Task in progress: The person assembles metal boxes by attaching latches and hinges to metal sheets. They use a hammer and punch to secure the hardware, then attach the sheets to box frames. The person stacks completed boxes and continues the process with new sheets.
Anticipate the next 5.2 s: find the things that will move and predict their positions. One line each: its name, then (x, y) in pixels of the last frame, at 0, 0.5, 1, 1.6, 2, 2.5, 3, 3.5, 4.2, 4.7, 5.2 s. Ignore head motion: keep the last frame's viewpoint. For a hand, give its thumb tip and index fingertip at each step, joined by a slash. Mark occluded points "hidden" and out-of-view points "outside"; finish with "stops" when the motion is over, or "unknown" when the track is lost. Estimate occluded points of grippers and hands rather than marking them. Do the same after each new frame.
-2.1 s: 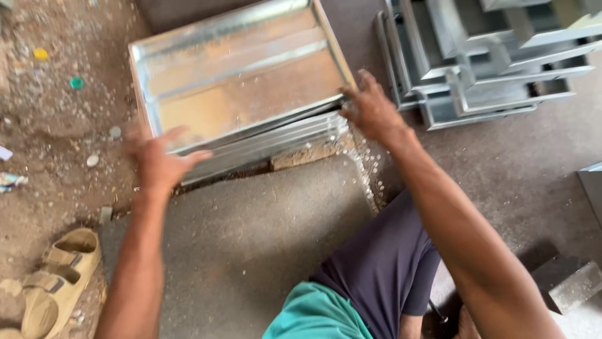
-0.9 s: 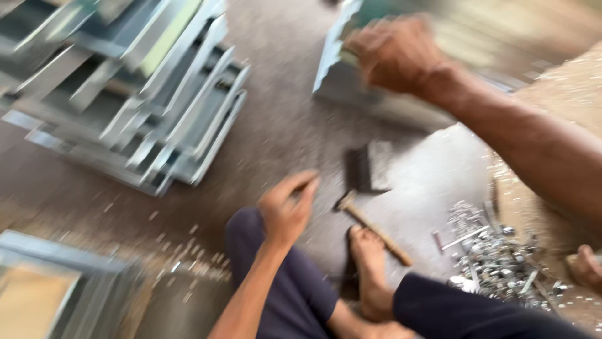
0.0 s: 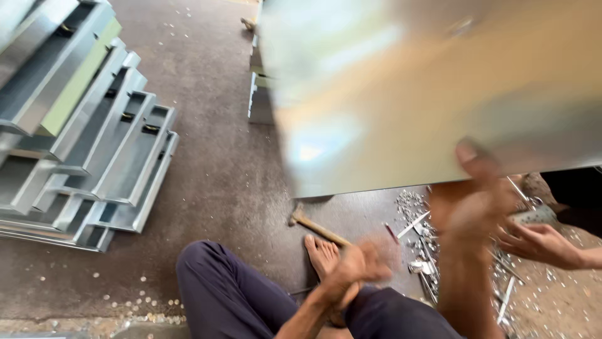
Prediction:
shiny sheet-metal door panel: (433, 89) (335, 153) (335, 147) (322, 150) (334, 149) (338, 129) (335, 119) (337, 122) (337, 130) stops
wooden-handled hammer: (322, 232) (322, 232) (322, 232) (356, 239) (369, 244) (385, 251) (429, 197) (413, 196) (415, 204) (426, 205) (488, 175)
rectangular iron block: (325, 181) (324, 184) (323, 186) (329, 186) (330, 185) (344, 204) stops
left hand: (386, 273)/(393, 249) (290, 165)/(289, 170) (294, 137)/(292, 139) (284, 154)/(284, 155) (295, 132)/(294, 136) (370, 132)/(352, 108) (373, 112)/(355, 96) (372, 119)/(356, 104) (369, 121)/(351, 107) (370, 126)/(350, 115) (369, 129)/(349, 118)
right hand: (466, 155)/(479, 153) (320, 184)/(330, 163) (334, 208)/(333, 185) (379, 251)/(375, 235) (321, 208)/(329, 171) (400, 271)/(409, 264) (434, 217)/(421, 207) (432, 192)/(416, 182) (432, 194)/(413, 185) (440, 203)/(423, 195) (477, 191)/(478, 180)

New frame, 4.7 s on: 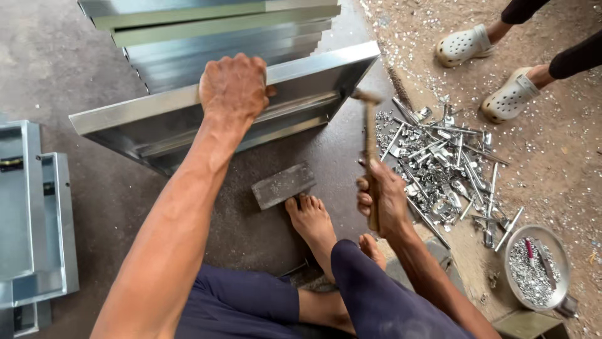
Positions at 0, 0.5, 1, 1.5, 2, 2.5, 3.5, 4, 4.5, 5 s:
shiny sheet-metal door panel: (235, 109) (233, 110) (230, 111) (244, 188) (243, 166) (254, 165) stops
wooden-handled hammer: (371, 155) (423, 101) (392, 141) (368, 229) (368, 229) (368, 229) (368, 229) (368, 229) (358, 220) (407, 261)
small steel latch bracket: hidden hidden hidden hidden hidden (392, 186) (371, 213) (351, 221) (336, 218) (348, 212)
left hand: (272, 93)/(243, 87) (273, 96)/(243, 91) (266, 67)/(262, 50) (223, 212)/(222, 210) (239, 228)/(230, 219) (372, 212)/(368, 207) (382, 213)/(381, 210) (365, 221)/(363, 220) (348, 213)/(348, 209) (345, 217)/(346, 220)
right hand: (377, 158)/(360, 153) (410, 135)/(410, 119) (384, 178)/(395, 156) (364, 169)/(354, 169) (339, 194)/(343, 196) (401, 187)/(391, 184) (444, 189)/(446, 189) (444, 189)/(450, 188) (363, 224)/(371, 206) (416, 277)/(413, 276)

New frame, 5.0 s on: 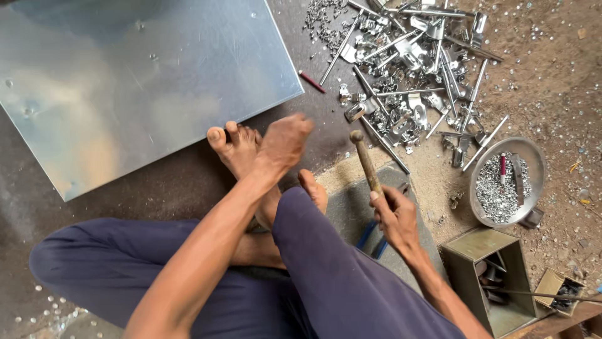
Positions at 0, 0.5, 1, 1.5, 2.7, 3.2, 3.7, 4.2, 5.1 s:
wooden-handled hammer: (371, 174) (372, 159) (377, 194) (380, 204) stops
steel latch bolt with hasp: hidden hidden hidden hidden (311, 79) (287, 72) (276, 99) (237, 150) (239, 154)
small steel latch bracket: (300, 125) (315, 115) (332, 115) hidden (217, 95) (232, 90) (275, 103) (238, 166) (238, 170)
small steel latch bracket: hidden (335, 119) (335, 119) (335, 119) (335, 119) (335, 119) (335, 119) (219, 71) (265, 126)
left hand: (299, 130)/(300, 133) (329, 117)/(327, 113) (343, 119)/(346, 112) (348, 117)/(348, 114) (227, 114)/(221, 85) (233, 100)/(227, 91) (209, 84)/(199, 71) (190, 82)/(193, 70) (203, 134)/(209, 110)
right hand: (375, 197)/(373, 192) (373, 182)/(375, 165) (381, 216)/(388, 197) (426, 132)/(429, 115) (310, 106)/(304, 118) (296, 96)/(288, 101) (301, 108)/(290, 111) (255, 141)/(260, 155) (263, 143)/(259, 155)

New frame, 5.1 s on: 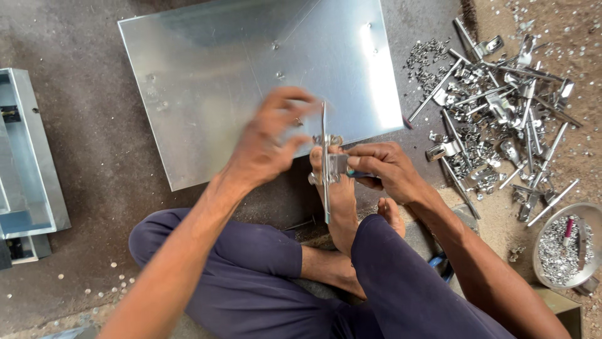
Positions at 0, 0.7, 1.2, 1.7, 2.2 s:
steel latch bolt with hasp: (328, 164) (285, 124) (282, 140) (283, 136) (289, 139)
small steel latch bracket: (324, 179) (273, 137) (283, 154) (285, 150) (290, 151)
small steel latch bracket: (327, 140) (298, 107) (275, 122) (276, 119) (281, 108)
small steel latch staple: (297, 121) (298, 155) (309, 135) (303, 139) (307, 140)
left hand: (308, 140)/(321, 121) (292, 173)/(297, 163) (279, 163)/(275, 149) (277, 159)/(273, 145) (281, 108)/(263, 96)
right hand: (355, 159)/(346, 168) (311, 143)/(295, 139) (306, 143)/(303, 128) (315, 141)/(300, 128) (323, 140)/(302, 127)

